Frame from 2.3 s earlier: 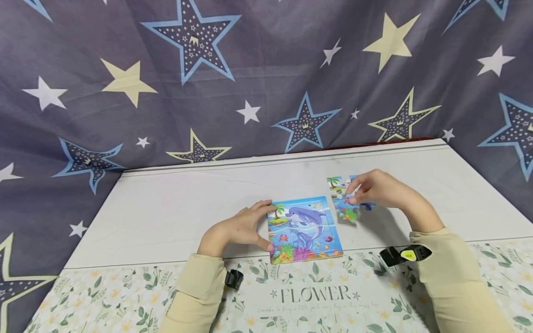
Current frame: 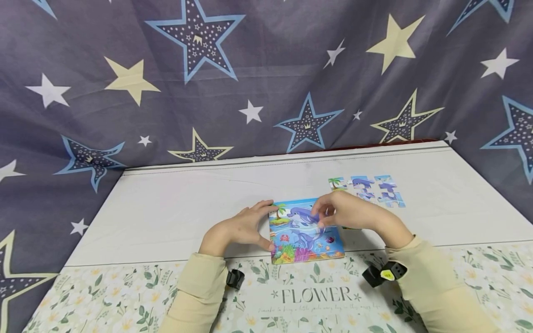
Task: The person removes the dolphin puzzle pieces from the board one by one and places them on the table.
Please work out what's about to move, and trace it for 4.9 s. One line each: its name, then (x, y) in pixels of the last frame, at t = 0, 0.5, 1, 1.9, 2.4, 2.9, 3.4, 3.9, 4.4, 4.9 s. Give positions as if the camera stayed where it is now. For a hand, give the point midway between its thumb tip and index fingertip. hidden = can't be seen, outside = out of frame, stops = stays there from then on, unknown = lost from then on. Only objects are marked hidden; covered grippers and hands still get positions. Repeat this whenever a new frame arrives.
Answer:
puzzle piece with pink coral: (305, 249) (305, 249) (305, 248) (304, 247) (304, 245) (304, 246) (305, 244) (306, 243) (312, 236) (322, 228)
right hand: (310, 222) (298, 235) (295, 243) (295, 243) (295, 244) (294, 241) (294, 239) (295, 238) (302, 229) (312, 221)

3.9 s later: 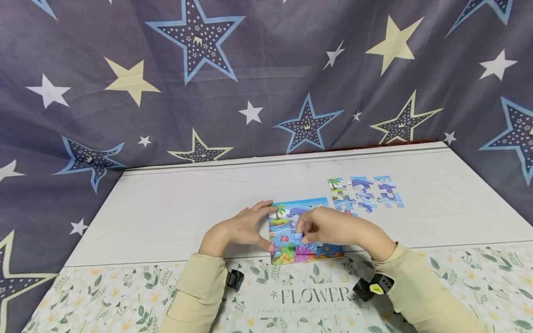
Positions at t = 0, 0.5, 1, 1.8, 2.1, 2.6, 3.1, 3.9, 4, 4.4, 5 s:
puzzle piece with pink coral: (306, 243) (311, 237) (321, 229) (329, 221) (341, 219) (367, 221) (377, 220) stops
right hand: (295, 238) (302, 229) (312, 221) (321, 215) (335, 213) (356, 216) (366, 215) (358, 217) (354, 219) (338, 227) (319, 238)

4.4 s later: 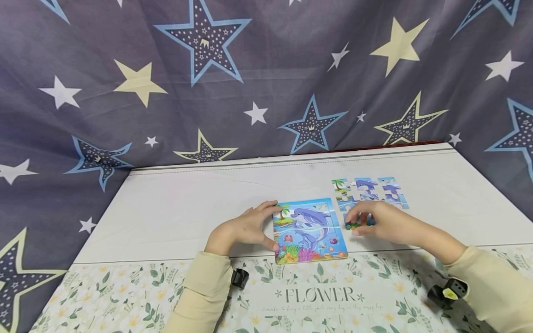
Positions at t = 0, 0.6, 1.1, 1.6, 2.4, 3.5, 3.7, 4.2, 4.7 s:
puzzle piece with small pink fish: (333, 245) (333, 245) (332, 244) (332, 244) (331, 242) (336, 238) (343, 234) (360, 232) hidden
right hand: (343, 228) (323, 238) (320, 238) (320, 239) (322, 237) (334, 226) (340, 224) (353, 220) unknown

